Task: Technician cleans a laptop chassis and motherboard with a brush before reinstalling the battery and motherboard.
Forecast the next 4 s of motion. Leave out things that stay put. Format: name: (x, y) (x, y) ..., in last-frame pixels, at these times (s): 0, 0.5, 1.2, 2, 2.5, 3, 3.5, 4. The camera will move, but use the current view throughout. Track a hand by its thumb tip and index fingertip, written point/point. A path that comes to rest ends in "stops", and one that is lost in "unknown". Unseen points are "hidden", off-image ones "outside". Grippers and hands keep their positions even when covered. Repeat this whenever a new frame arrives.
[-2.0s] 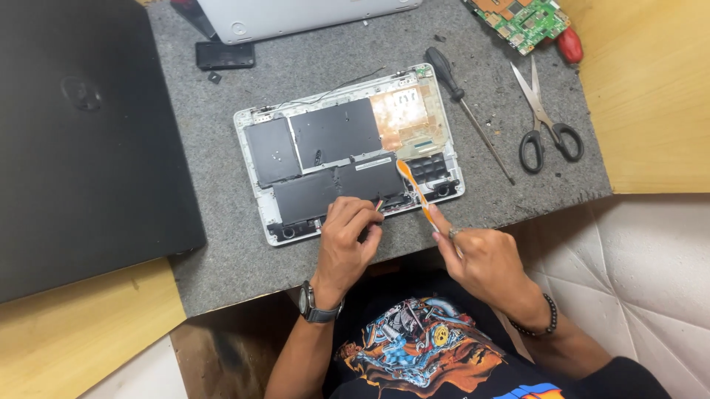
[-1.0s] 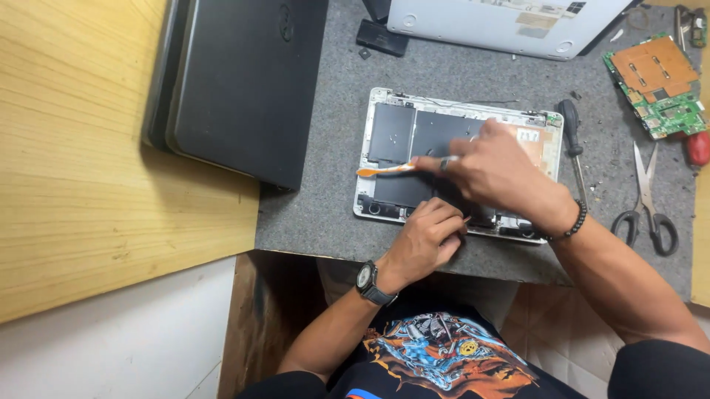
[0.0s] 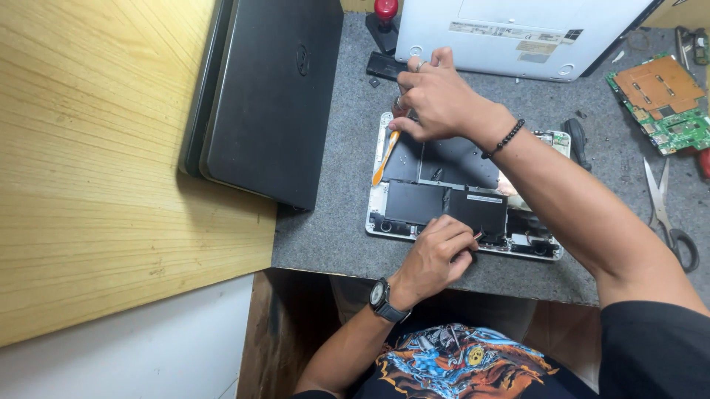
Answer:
orange and white toothbrush: (396, 132) (398, 137) (387, 154) (397, 146) (420, 110) (437, 100) (466, 95) (663, 176)
left hand: (468, 247)/(472, 246) (465, 245)/(469, 246) (467, 245)/(470, 246) (466, 244)/(471, 248) (465, 244)/(471, 247) (468, 242)/(472, 243) (468, 242)/(473, 244) (481, 237)/(488, 224)
right hand: (395, 115)/(408, 106) (390, 138)/(408, 117) (386, 167)/(393, 144) (387, 162)/(401, 130) (413, 117)/(441, 102) (429, 104)/(461, 99) (457, 97)/(496, 99) (678, 204)/(686, 198)

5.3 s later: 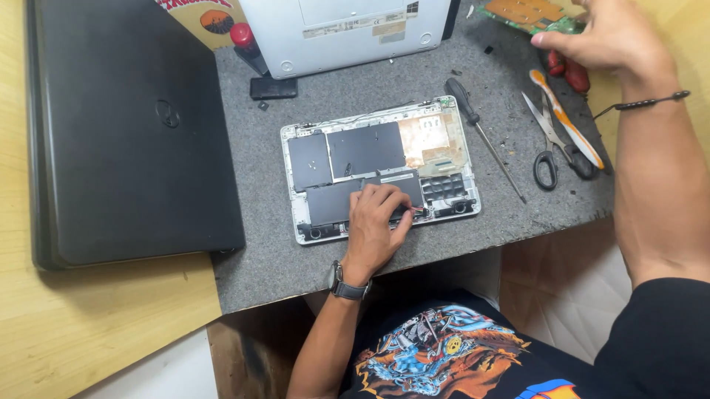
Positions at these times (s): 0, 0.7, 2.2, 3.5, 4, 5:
green laptop motherboard: (530, 13) (435, 136) (395, 133) (430, 147) (429, 150) (419, 148)
left hand: (412, 209)/(407, 208) (406, 146)/(408, 126) (362, 143)/(359, 131) (395, 152)/(390, 147) (400, 155)/(394, 147) (396, 143)/(391, 134)
right hand: (538, 38)/(580, 16) (488, 147)/(470, 142) (443, 177)/(455, 174) (453, 172)/(451, 138) (485, 172)/(474, 152) (475, 180)/(470, 126)

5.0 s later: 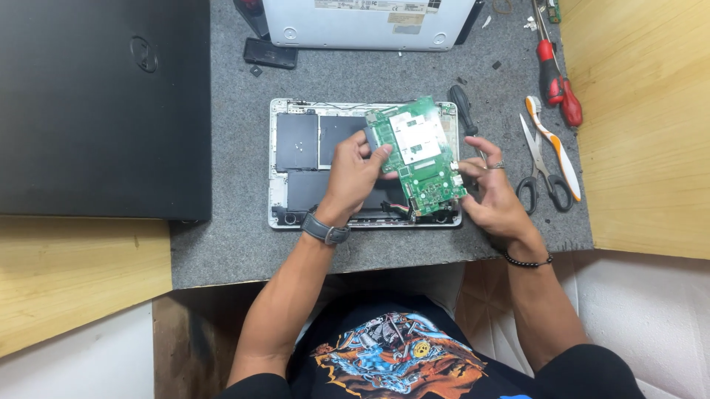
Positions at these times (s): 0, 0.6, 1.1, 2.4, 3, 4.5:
green laptop motherboard: (417, 153) (417, 153) (412, 147) (430, 144) stops
right hand: (462, 196)/(469, 140) (434, 195)/(440, 159) (447, 187)/(449, 186) (438, 188)/(466, 135) (437, 187)/(478, 129) (439, 172)/(436, 168)

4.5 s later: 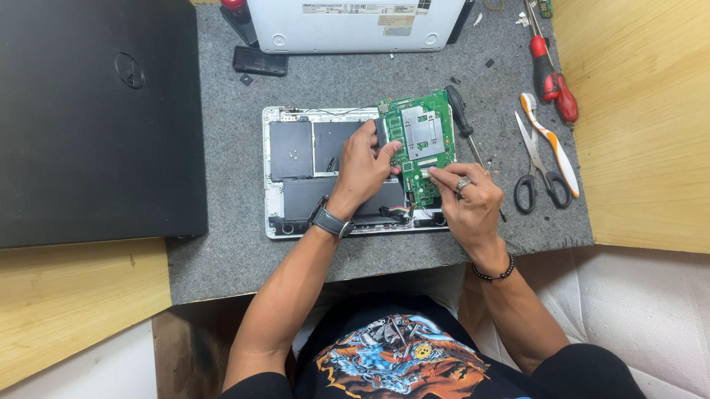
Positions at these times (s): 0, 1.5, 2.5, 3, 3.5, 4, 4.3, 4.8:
green laptop motherboard: (422, 144) (425, 143) (429, 147) (428, 147) (429, 145) (433, 146) stops
left hand: (396, 144)/(390, 134) (429, 169)/(380, 111) (432, 177)/(383, 114) (429, 173)/(383, 115) (425, 173)/(390, 118) (429, 174)/(392, 116) (426, 176)/(390, 121) (425, 171)/(399, 125)
right hand: (433, 175)/(430, 171) (434, 166)/(452, 159) (431, 170)/(460, 133) (436, 171)/(460, 132) (432, 173)/(459, 129) (429, 171)/(442, 138) (435, 166)/(444, 148) (436, 170)/(444, 153)

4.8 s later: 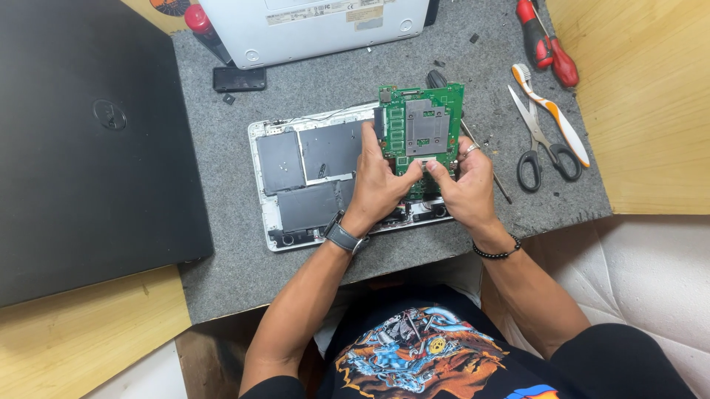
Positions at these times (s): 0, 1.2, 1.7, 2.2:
green laptop motherboard: (423, 136) (415, 148) stops
left hand: (414, 162)/(382, 118) (407, 173)/(370, 118) (387, 150)/(374, 121) (401, 162)/(379, 118)
right hand: (425, 159)/(430, 141) (441, 162)/(443, 133) (444, 186)/(448, 143) (439, 185)/(443, 158)

